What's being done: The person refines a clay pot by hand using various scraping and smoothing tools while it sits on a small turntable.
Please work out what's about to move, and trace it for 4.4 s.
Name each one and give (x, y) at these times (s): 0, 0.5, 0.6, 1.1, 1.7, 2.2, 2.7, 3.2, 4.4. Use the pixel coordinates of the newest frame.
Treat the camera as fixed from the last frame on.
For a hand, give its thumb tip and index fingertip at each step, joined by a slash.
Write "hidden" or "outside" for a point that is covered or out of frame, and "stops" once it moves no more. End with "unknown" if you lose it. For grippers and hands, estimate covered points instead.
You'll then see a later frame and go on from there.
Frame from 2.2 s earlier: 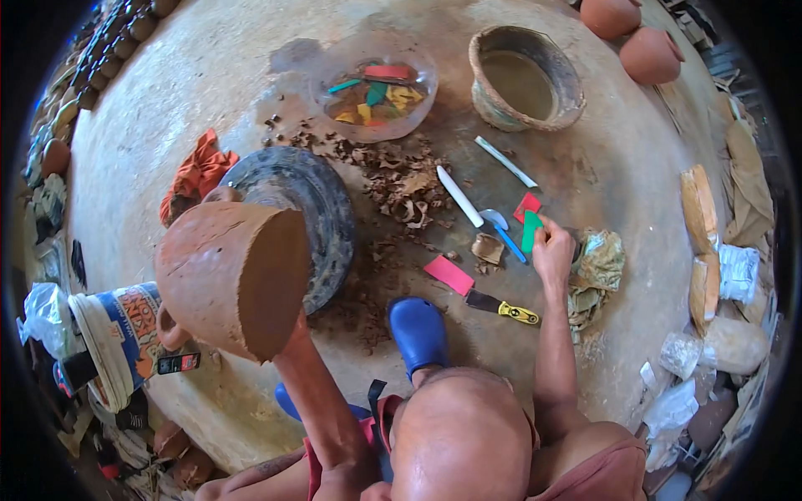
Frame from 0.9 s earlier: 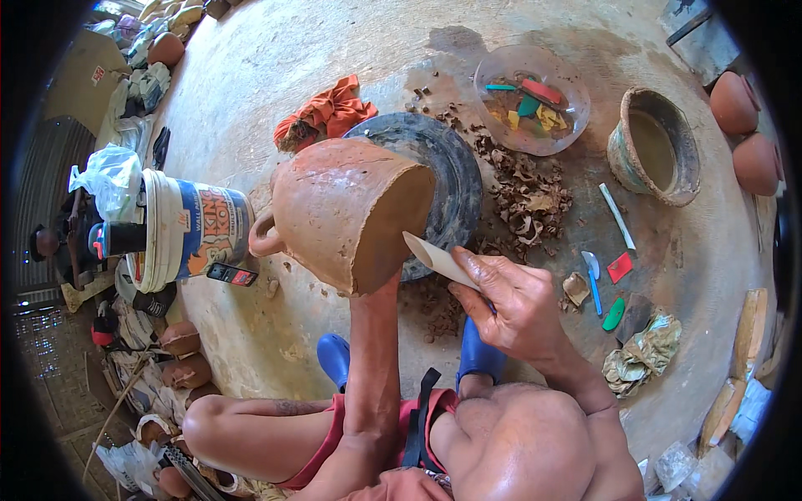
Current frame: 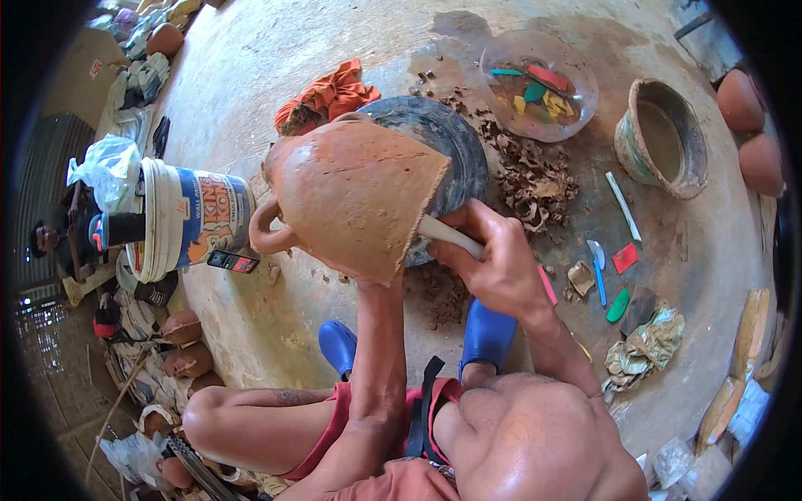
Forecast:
two-handled clay pot: hidden hidden hidden hidden (394, 138) (391, 160) (393, 162) (388, 166) (350, 173)
thick white pointed tube tool: (449, 234) (467, 263) (532, 252) (559, 237) (581, 225) stops
dark round turntable: (419, 169) (419, 169) (419, 169) (419, 169) (419, 169) (419, 169) (419, 169) (419, 169) (398, 183)
right hand: (436, 242)/(443, 232) (475, 277)/(486, 262) (529, 266)/(541, 253) (505, 156)/(523, 123) (441, 98)/(408, 86) (424, 117)/(399, 108) (423, 122)/(397, 112) (490, 133)/(477, 112) (622, 300)/(633, 285)

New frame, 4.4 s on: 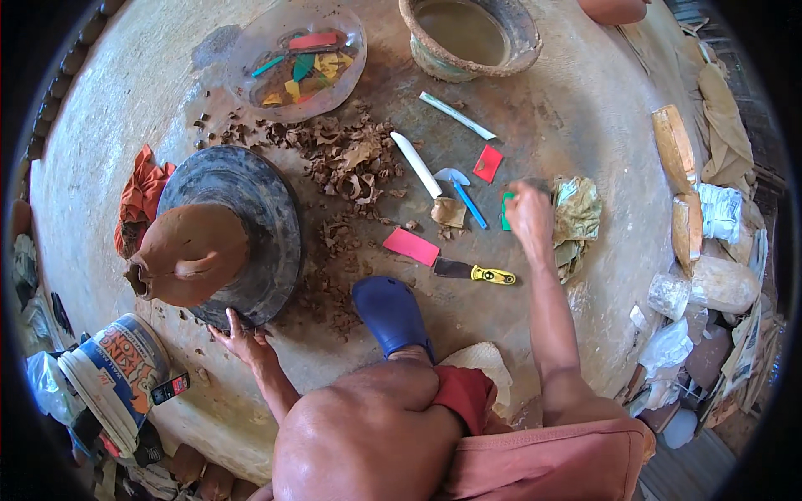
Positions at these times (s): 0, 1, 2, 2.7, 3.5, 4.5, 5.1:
green plastic scraper: (508, 212) (300, 224) (232, 265) (250, 246) (230, 278) (259, 256) (232, 259)
left hand: (229, 310)/(210, 322) (186, 318)/(152, 327) (198, 290)/(149, 286) (235, 283)/(144, 315) (233, 278)/(145, 310) (162, 325)/(133, 320) (177, 290)/(146, 289)
right hand: (510, 200)/(514, 180) (309, 220)/(305, 202) (241, 260)/(231, 249) (255, 243)/(251, 231) (238, 278)/(230, 270) (265, 254)/(266, 247) (245, 251)/(240, 242)

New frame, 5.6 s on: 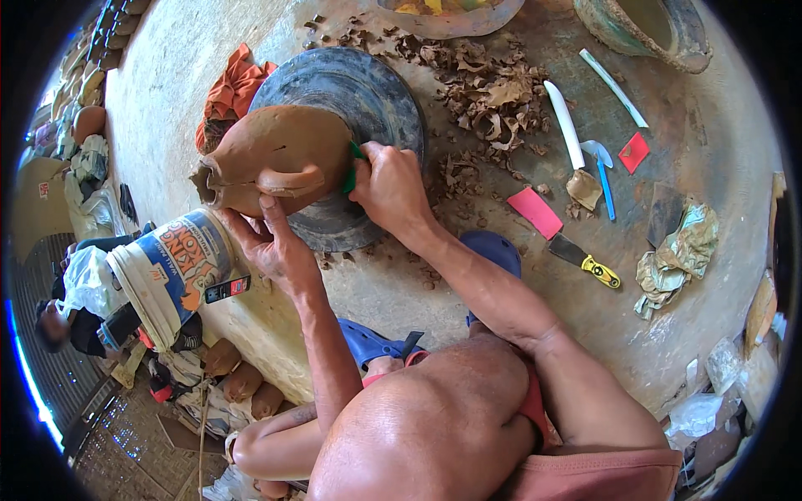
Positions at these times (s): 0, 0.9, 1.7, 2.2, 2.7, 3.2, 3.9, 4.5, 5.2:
green plastic scraper: (352, 168) (320, 188) (347, 191) (321, 232) (345, 272) (267, 200) (317, 219) (302, 202) (326, 201)
left hand: (265, 193)/(220, 194) (260, 199)/(221, 194) (272, 230)/(196, 222) (304, 221)/(198, 210) (329, 257)/(334, 246) (366, 212)/(261, 235) (359, 199)/(246, 215) (357, 197)/(247, 219) (353, 189)/(243, 223)
right hand: (360, 158)/(361, 161) (330, 182)/(323, 163) (354, 182)/(345, 164) (328, 222)/(321, 205) (360, 259)/(339, 241) (301, 187)/(248, 198) (349, 225)/(307, 231) (336, 211)/(291, 209) (358, 219)/(311, 211)

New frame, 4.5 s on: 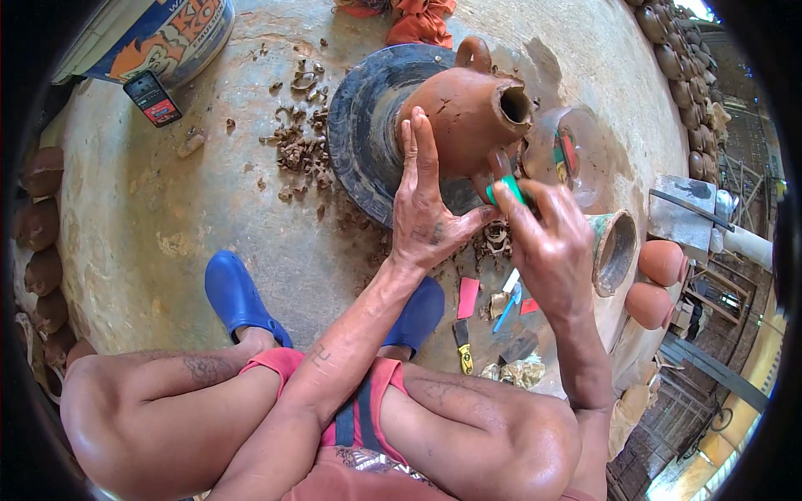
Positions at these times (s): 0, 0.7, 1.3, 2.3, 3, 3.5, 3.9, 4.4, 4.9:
two-handled clay pot: (461, 120) (469, 122) (463, 114) (463, 114) (460, 122) (468, 125) (502, 126) stops
green plastic scraper: (505, 190) (512, 208) (499, 238) (503, 199) (512, 154) (491, 198) (487, 187) (502, 166) (527, 206)
left hand: (506, 220)/(416, 113) (503, 212)/(418, 112) (425, 247)/(440, 229) (507, 178)/(513, 153) (485, 201)/(499, 186) (470, 173)/(486, 180) (501, 204)/(519, 174) (516, 161)/(520, 143) (529, 183)/(532, 172)
right hand: (512, 220)/(501, 186) (504, 233)/(498, 199) (505, 240)/(508, 226) (519, 207)/(526, 180) (514, 190)/(507, 159) (483, 222)/(485, 199) (499, 189)/(497, 179) (503, 167)/(501, 154) (538, 215)/(557, 198)

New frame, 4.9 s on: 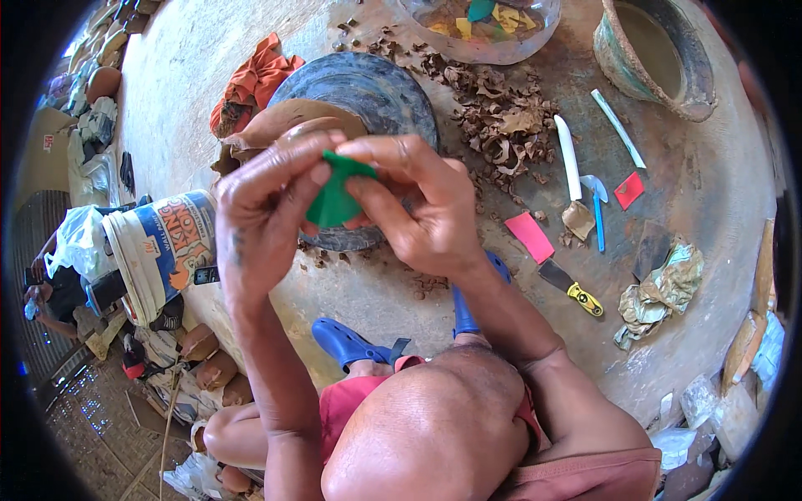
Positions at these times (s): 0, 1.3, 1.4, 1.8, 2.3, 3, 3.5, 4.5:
two-handled clay pot: (291, 125) (291, 125) (291, 125) (297, 153) (308, 147) (272, 179) (277, 174) (277, 174)
green plastic scraper: (336, 190) (323, 202) (396, 145) (351, 149) (361, 73) (278, 124) (254, 100) (279, 117)
dark round turntable: (352, 145) (352, 145) (352, 145) (349, 148) (334, 156) (263, 213) stops
left hand: (323, 164)/(330, 140) (273, 180)/(289, 162) (300, 204)/(314, 197) (407, 238)/(402, 235) (460, 224)/(446, 199) (233, 133)/(213, 126) (225, 110)/(231, 86) (255, 118)/(261, 103)
right hand: (362, 178)/(353, 140) (348, 161)/(326, 137) (401, 133)/(391, 112) (352, 147)/(350, 136) (373, 60)/(370, 42) (270, 108)/(270, 95) (243, 78)/(239, 85) (256, 94)/(260, 100)

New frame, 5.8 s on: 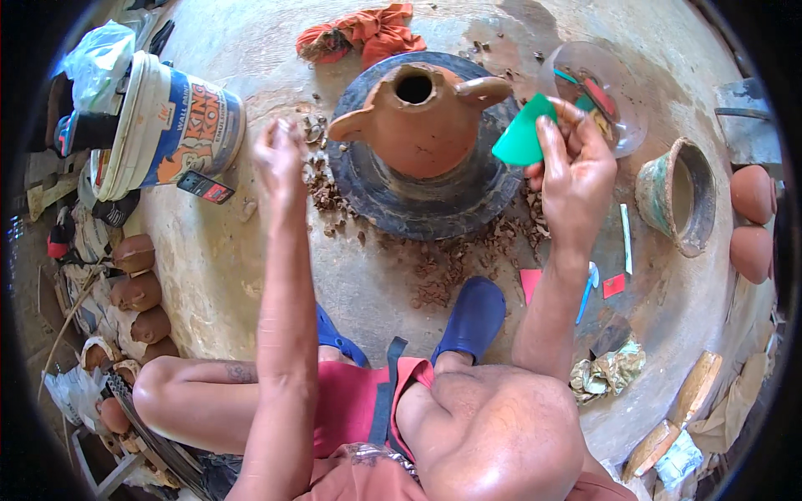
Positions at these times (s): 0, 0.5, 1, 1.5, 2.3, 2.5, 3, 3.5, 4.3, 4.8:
green plastic scraper: (524, 133) (544, 161) (490, 130) (428, 154) (457, 155) (453, 152) (470, 152) (494, 196) (492, 199) (494, 211)
left hand: (298, 117)/(297, 118) (372, 179)/(355, 179) (375, 185)/(346, 170) (475, 221)/(365, 150) (490, 199)/(366, 141) (496, 203)/(374, 141) (505, 199)/(377, 139) (499, 195)/(374, 138) (488, 194)/(391, 133) (443, 237)/(452, 218)
right hand: (549, 117)/(548, 105) (558, 148)/(558, 136) (508, 143)/(501, 121) (469, 176)/(437, 146) (481, 185)/(448, 156) (469, 177)/(449, 152) (484, 180)/(459, 158) (500, 222)/(473, 196) (498, 224)/(472, 203) (505, 210)/(503, 196)

